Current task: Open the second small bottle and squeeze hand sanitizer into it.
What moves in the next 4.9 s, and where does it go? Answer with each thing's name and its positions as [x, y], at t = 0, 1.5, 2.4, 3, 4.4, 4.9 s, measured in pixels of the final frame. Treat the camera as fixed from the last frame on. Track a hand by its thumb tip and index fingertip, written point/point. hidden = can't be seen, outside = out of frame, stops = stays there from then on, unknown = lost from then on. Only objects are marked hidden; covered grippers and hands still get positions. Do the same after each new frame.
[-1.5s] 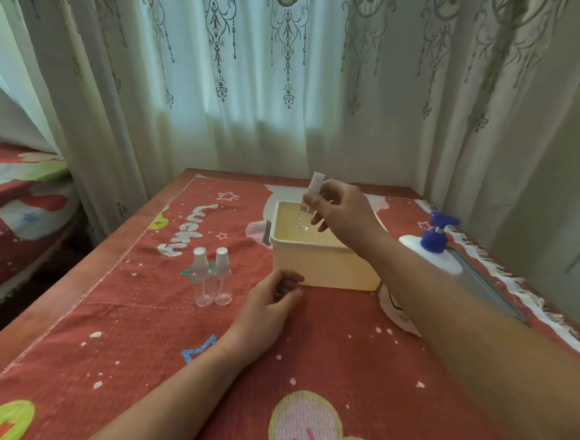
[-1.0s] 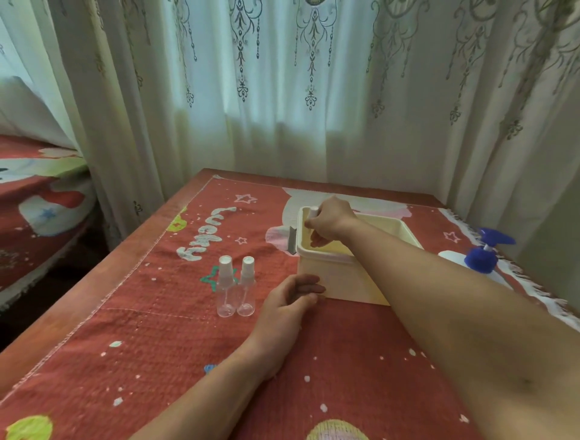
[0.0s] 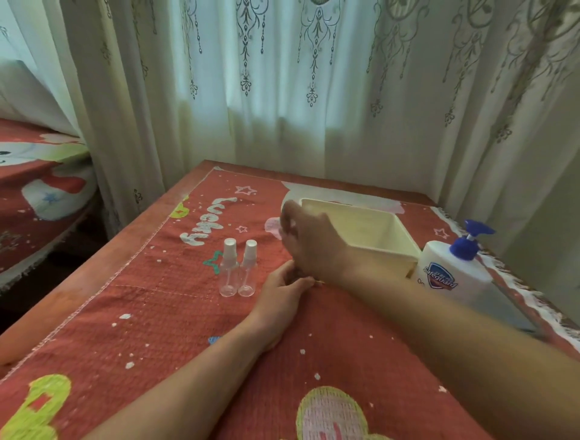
small clear spray bottle: [247, 273] [317, 284] [319, 290] [315, 288] [316, 291] [305, 276]
white spray cap with tube: [250, 252] [350, 286] [355, 289] [350, 289] [349, 292] [359, 286]
left hand: [309, 283]/[318, 274] [334, 293]/[324, 275] [338, 299]/[336, 279] [335, 299]/[332, 276] [335, 304]/[331, 281] [325, 272]/[319, 277]
right hand: [286, 229]/[287, 232] [345, 279]/[344, 284] [344, 284]/[344, 292] [344, 294]/[341, 286] [348, 284]/[343, 275] [355, 289]/[355, 279]

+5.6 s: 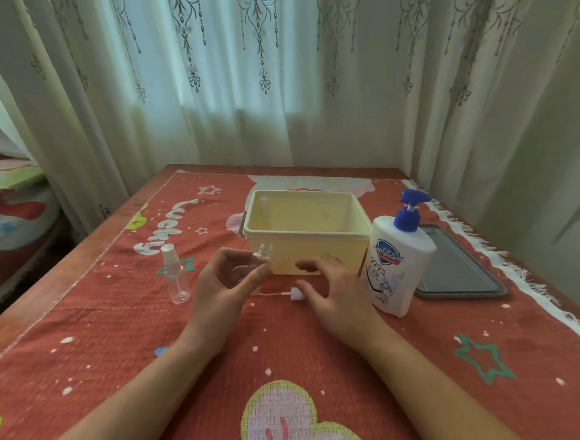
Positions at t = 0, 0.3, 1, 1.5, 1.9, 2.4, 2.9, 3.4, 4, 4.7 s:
small clear spray bottle: [253, 261] [305, 246] [384, 223] [388, 220] [390, 219] [391, 219] [387, 222] stops
left hand: [269, 271]/[255, 260] [314, 254]/[306, 246] [396, 224]/[388, 214] [401, 218]/[394, 212] [402, 217]/[398, 212] [406, 213]/[398, 209] stops
right hand: [298, 278]/[295, 263] [348, 215]/[337, 213] [402, 184]/[395, 194] [407, 185]/[395, 188] [412, 175]/[395, 188] [408, 183]/[399, 187] [406, 186]/[400, 192] [408, 180]/[400, 189] [411, 177]/[401, 189] [413, 177]/[398, 188]

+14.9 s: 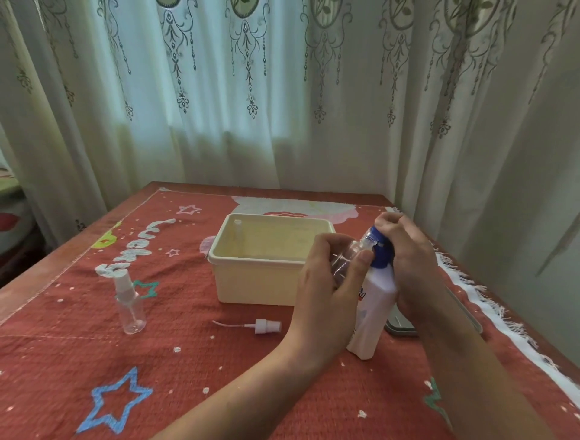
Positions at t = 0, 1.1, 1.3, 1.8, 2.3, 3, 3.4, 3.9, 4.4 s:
right hand: [378, 219]/[374, 221] [384, 210]/[370, 215] [390, 209]/[366, 217] [380, 216]/[372, 219] stops

